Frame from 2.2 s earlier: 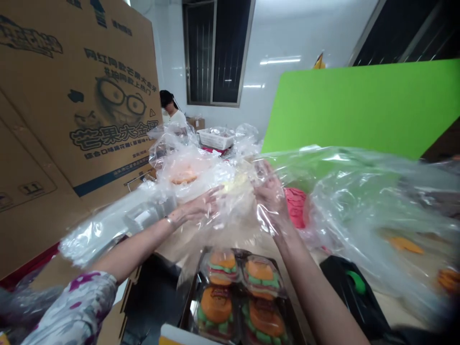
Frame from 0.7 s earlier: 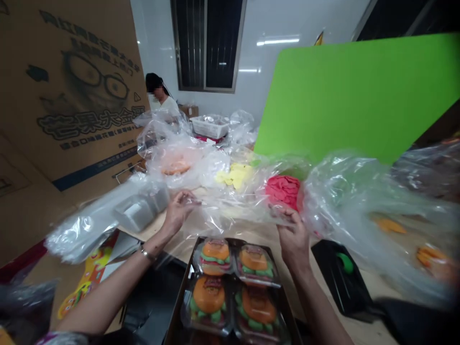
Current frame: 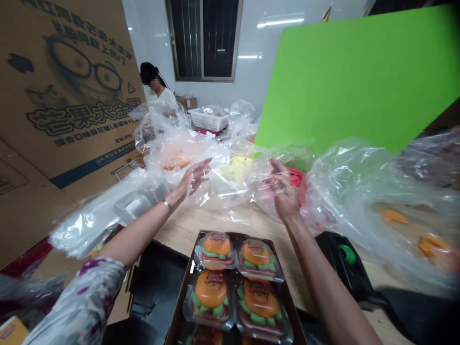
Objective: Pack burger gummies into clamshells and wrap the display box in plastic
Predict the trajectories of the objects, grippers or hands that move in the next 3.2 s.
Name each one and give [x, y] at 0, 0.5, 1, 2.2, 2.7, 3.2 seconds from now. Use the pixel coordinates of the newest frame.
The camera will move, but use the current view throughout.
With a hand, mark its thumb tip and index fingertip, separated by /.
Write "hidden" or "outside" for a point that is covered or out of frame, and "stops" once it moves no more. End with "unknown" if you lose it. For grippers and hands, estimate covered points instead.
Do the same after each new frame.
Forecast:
clear plastic wrapping bag: [236, 187] [234, 214] [235, 215] [230, 217] [224, 222] [232, 229]
display box of burger gummies: [234, 292] [234, 292] [234, 292] [234, 292] [236, 304] [241, 338]
left hand: [206, 168]/[209, 166] [201, 209]/[198, 206] [202, 204]/[199, 202] [194, 202]/[196, 198] [198, 239]/[199, 231] unknown
right hand: [270, 183]/[265, 183] [275, 239]/[268, 235] [270, 234]/[279, 230] unknown

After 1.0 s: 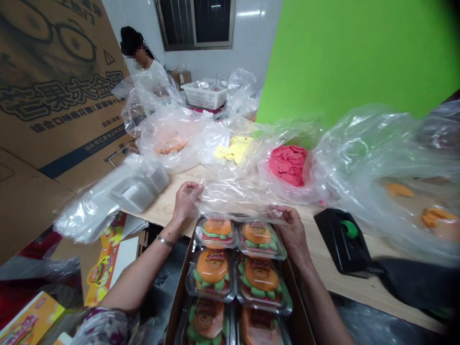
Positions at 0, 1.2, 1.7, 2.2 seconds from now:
clear plastic wrapping bag: [236, 196] [230, 199] [224, 204] [233, 209]
display box of burger gummies: [236, 286] [236, 286] [238, 285] [243, 303]
left hand: [200, 186]/[198, 185] [192, 186]/[195, 181] [198, 221]/[200, 213] unknown

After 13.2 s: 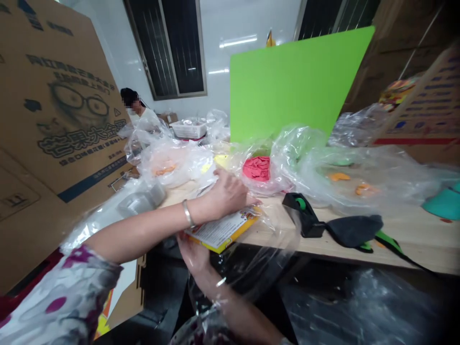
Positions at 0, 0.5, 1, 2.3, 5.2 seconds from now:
clear plastic wrapping bag: [241, 244] [231, 246] [229, 256] [230, 263] [231, 260]
display box of burger gummies: [223, 216] [226, 198] [231, 204] stops
right hand: [198, 228]/[189, 215] [193, 336]/[189, 337] [283, 232]/[288, 215] [274, 259]/[280, 261] [300, 258]/[300, 245]

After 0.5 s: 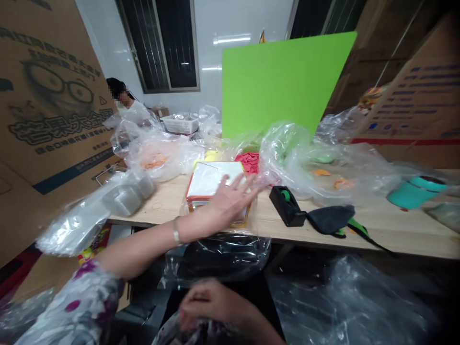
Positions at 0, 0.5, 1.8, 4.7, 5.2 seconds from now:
clear plastic wrapping bag: [219, 235] [217, 244] [219, 253] [219, 248] [221, 241]
left hand: [246, 217]/[260, 188] [207, 227]/[207, 200] unknown
right hand: [180, 318]/[176, 321] [269, 220]/[273, 203] [259, 245]/[266, 248] [283, 244]/[283, 231] [264, 249]/[254, 247]

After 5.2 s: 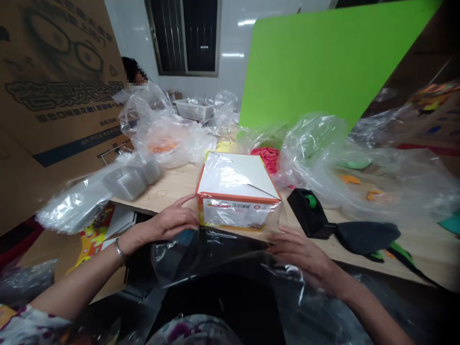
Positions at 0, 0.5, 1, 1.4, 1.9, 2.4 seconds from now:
clear plastic wrapping bag: [230, 244] [233, 243] [236, 229] [236, 220] [232, 237] [238, 221]
left hand: [189, 235]/[198, 222] [188, 240]/[187, 224] unknown
right hand: [285, 264]/[273, 259] [296, 248]/[289, 243] [288, 238]/[285, 238] [290, 214]/[290, 223] [300, 216]/[296, 220] [301, 214]/[295, 226]

